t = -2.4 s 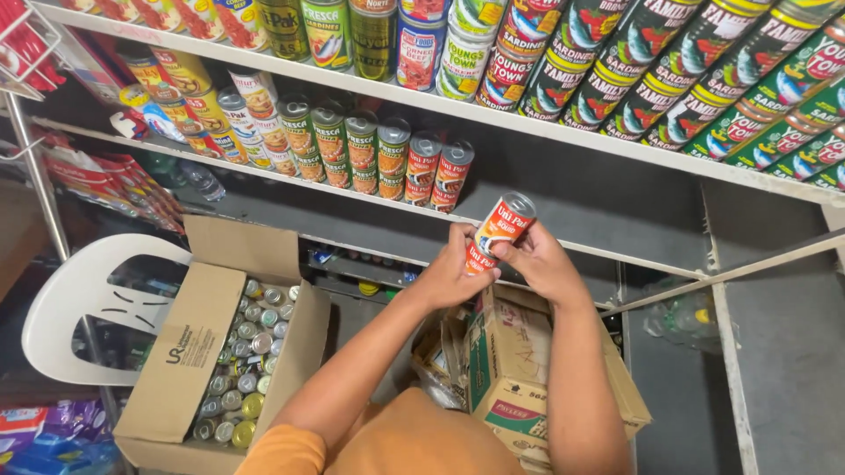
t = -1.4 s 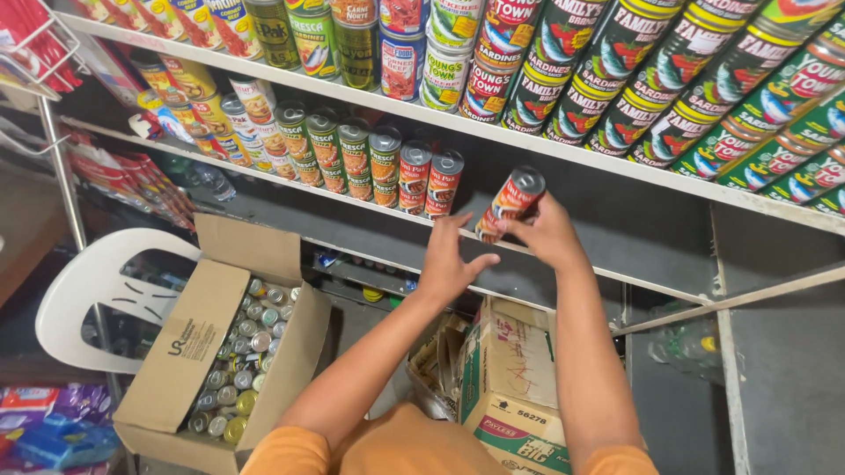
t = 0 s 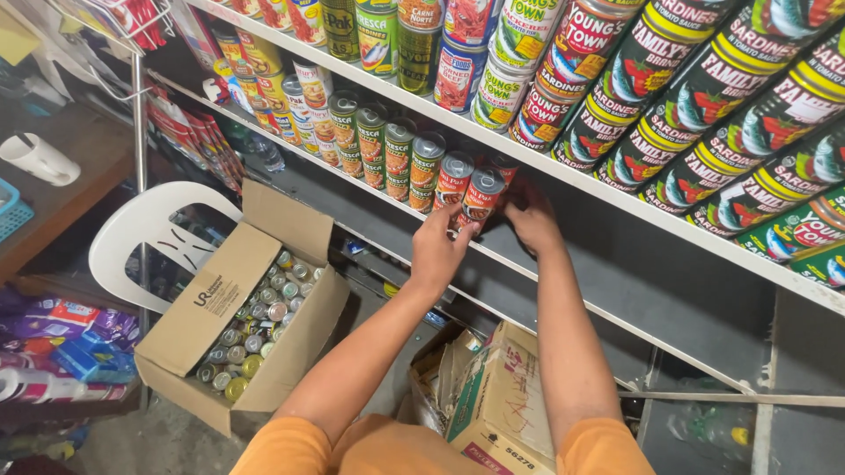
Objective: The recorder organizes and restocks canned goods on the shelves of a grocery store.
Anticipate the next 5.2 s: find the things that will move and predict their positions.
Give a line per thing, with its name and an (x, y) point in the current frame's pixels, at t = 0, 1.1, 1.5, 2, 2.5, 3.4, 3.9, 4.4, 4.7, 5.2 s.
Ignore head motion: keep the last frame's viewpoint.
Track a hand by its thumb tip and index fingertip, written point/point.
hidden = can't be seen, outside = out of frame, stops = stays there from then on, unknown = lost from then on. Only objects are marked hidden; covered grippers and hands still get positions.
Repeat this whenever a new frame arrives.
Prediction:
left hand: (476, 225)/(457, 204) (476, 222)/(459, 205) (472, 222)/(455, 209) (430, 244)/(429, 230) (451, 367)/(473, 344) outside outside outside outside outside
right hand: (502, 200)/(503, 182) (498, 202)/(503, 184) (495, 206)/(500, 184) (476, 255)/(492, 242) (468, 387)/(492, 376) outside outside outside outside outside

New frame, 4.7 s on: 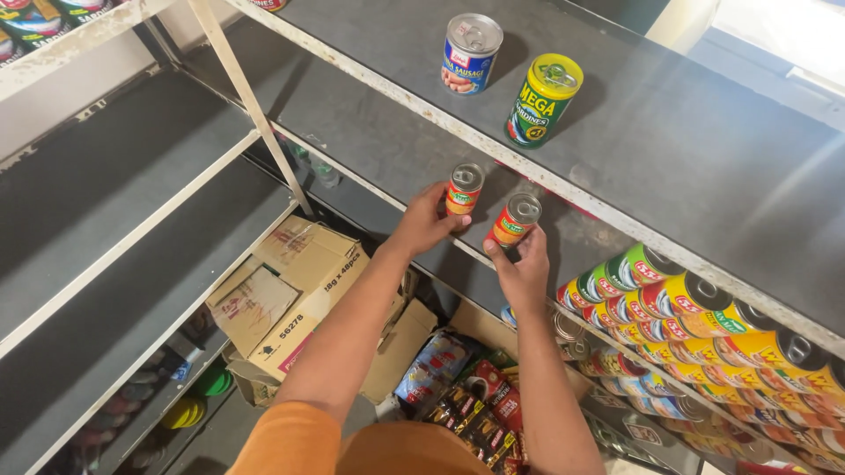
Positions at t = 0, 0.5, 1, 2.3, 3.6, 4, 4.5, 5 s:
stacked pair of small red-orange cans: (462, 194) (380, 242) (170, 321) outside outside outside outside outside
left hand: (469, 221)/(464, 189) (379, 272)/(361, 233) (136, 389)/(67, 334) outside outside outside outside (203, 311)/(180, 285)
right hand: (488, 240)/(519, 218) (388, 261)/(390, 214) (167, 305)/(128, 321) outside outside outside outside (215, 301)/(227, 279)

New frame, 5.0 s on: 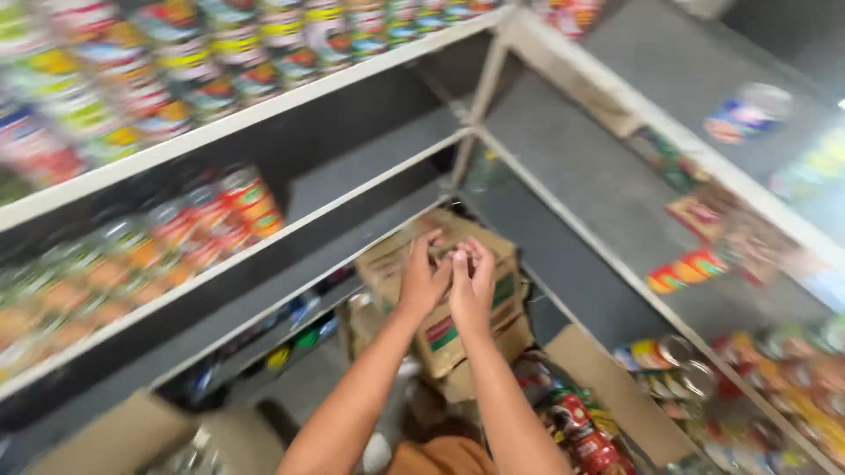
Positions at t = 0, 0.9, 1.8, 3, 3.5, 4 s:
stacked pair of small red-orange cans: (687, 270) (709, 249) (292, 159) (244, 170) (231, 164) (231, 164)
left hand: (448, 265)/(438, 239) (689, 259)/(691, 238) (304, 192)/(273, 173) (241, 201)/(232, 172) (265, 231)/(248, 187) (303, 269)/(294, 256)
right hand: (465, 259)/(468, 245) (678, 270)/(702, 256) (301, 179)/(297, 161) (258, 186)/(242, 173) (292, 192)/(285, 176) (319, 280)/(300, 265)

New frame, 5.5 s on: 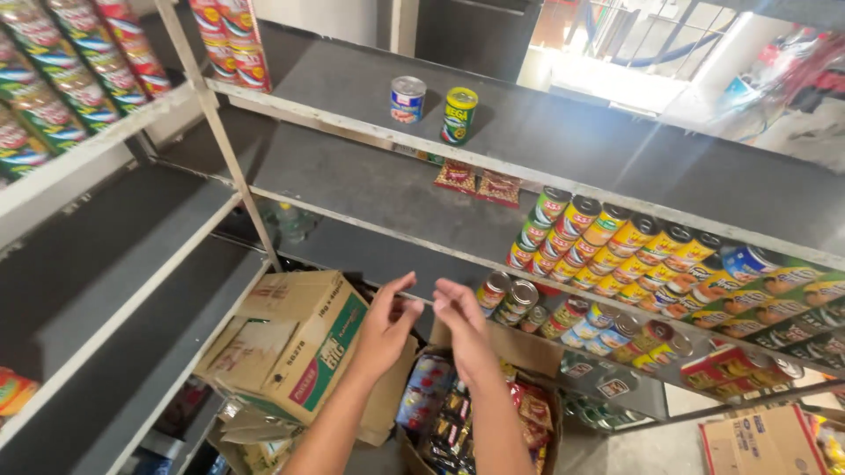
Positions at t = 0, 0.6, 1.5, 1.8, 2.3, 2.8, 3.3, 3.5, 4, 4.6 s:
green and yellow Mega sardines can: (458, 116) (458, 116) (456, 112) (453, 77) (412, 62) (414, 70) stops
left hand: (418, 307)/(410, 275) (534, 226)/(525, 203) (410, 109)/(390, 63) (406, 114)/(393, 83) (401, 114)/(388, 81) (401, 113)/(392, 74) (396, 123)/(397, 99) (394, 115)/(390, 74) (403, 113)/(393, 82) (405, 112)/(386, 77)
right hand: (439, 303)/(438, 284) (541, 277)/(536, 265) (444, 113)/(466, 90) (438, 74)/(453, 53) (400, 59)/(412, 37) (401, 77)/(419, 53) (399, 77)/(410, 61) (404, 82)/(411, 65) (419, 72)/(415, 65) (416, 78)/(411, 74)

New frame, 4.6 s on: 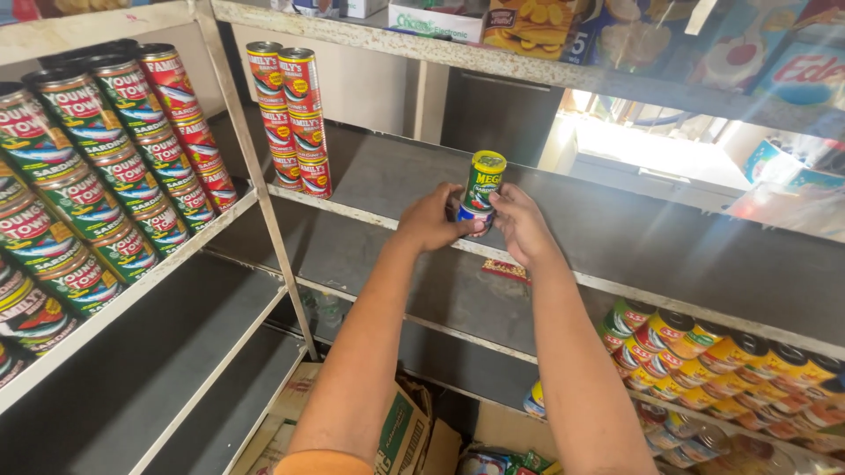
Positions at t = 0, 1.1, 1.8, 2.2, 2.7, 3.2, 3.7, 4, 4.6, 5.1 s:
blue Vienna sausage can: (473, 218) (477, 216) (517, 221) (577, 242) (579, 246) stops
green and yellow Mega sardines can: (483, 181) (485, 182) (524, 188) (582, 208) (578, 206) (590, 211) (595, 212) (591, 211) stops
left hand: (482, 229)/(458, 189) (492, 235)/(465, 213) (532, 243)/(506, 224) (603, 274)/(573, 234) (605, 274)/(570, 235) (609, 270)/(565, 242) (605, 272)/(569, 232) stops
right hand: (493, 194)/(485, 188) (484, 213)/(482, 189) (521, 222)/(521, 203) (599, 225)/(584, 213) (620, 206)/(579, 208) (592, 239)/(583, 218) (615, 222)/(586, 211) (609, 221)/(583, 212) (623, 211)/(585, 208) (619, 210)/(583, 210)

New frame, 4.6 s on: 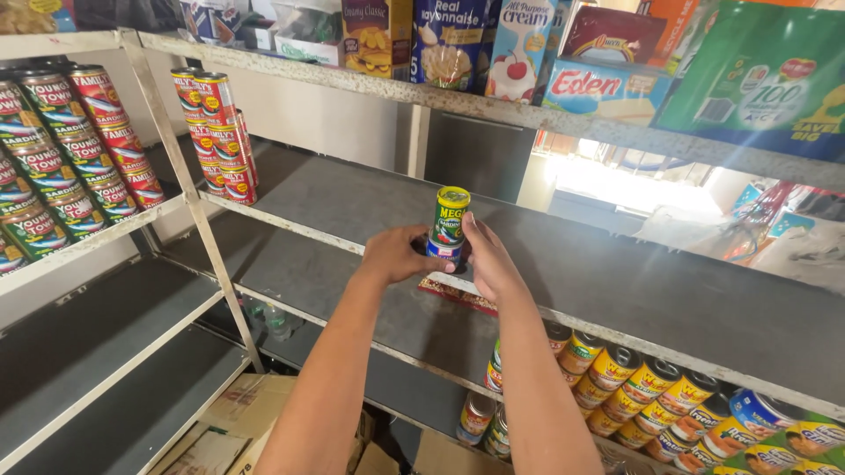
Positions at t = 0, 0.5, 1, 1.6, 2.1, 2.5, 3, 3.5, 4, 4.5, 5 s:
blue Vienna sausage can: (445, 252) (445, 252) (445, 255) (444, 254) (445, 253) (444, 254) (445, 255) (446, 253) (448, 253) (446, 251) (362, 276)
green and yellow Mega sardines can: (450, 216) (450, 216) (450, 215) (450, 214) (450, 215) (450, 215) (451, 216) (451, 215) (452, 216) (452, 214) (368, 235)
left hand: (451, 272)/(435, 239) (451, 270)/(436, 237) (426, 223)/(429, 235) (421, 232)/(428, 235) (422, 232)/(430, 235) (423, 232)/(429, 235) (423, 239)/(429, 232) (424, 243)/(430, 237) (433, 257)/(431, 241) (457, 273)/(439, 236) (379, 283)/(365, 243)
right hand: (470, 215)/(454, 216) (470, 215)/(454, 218) (470, 215)/(451, 218) (469, 216)/(452, 219) (470, 216)/(453, 219) (470, 215)/(454, 218) (470, 217)/(454, 220) (471, 216)/(454, 217) (471, 217)/(454, 220) (470, 218)/(460, 218) (371, 263)/(386, 230)

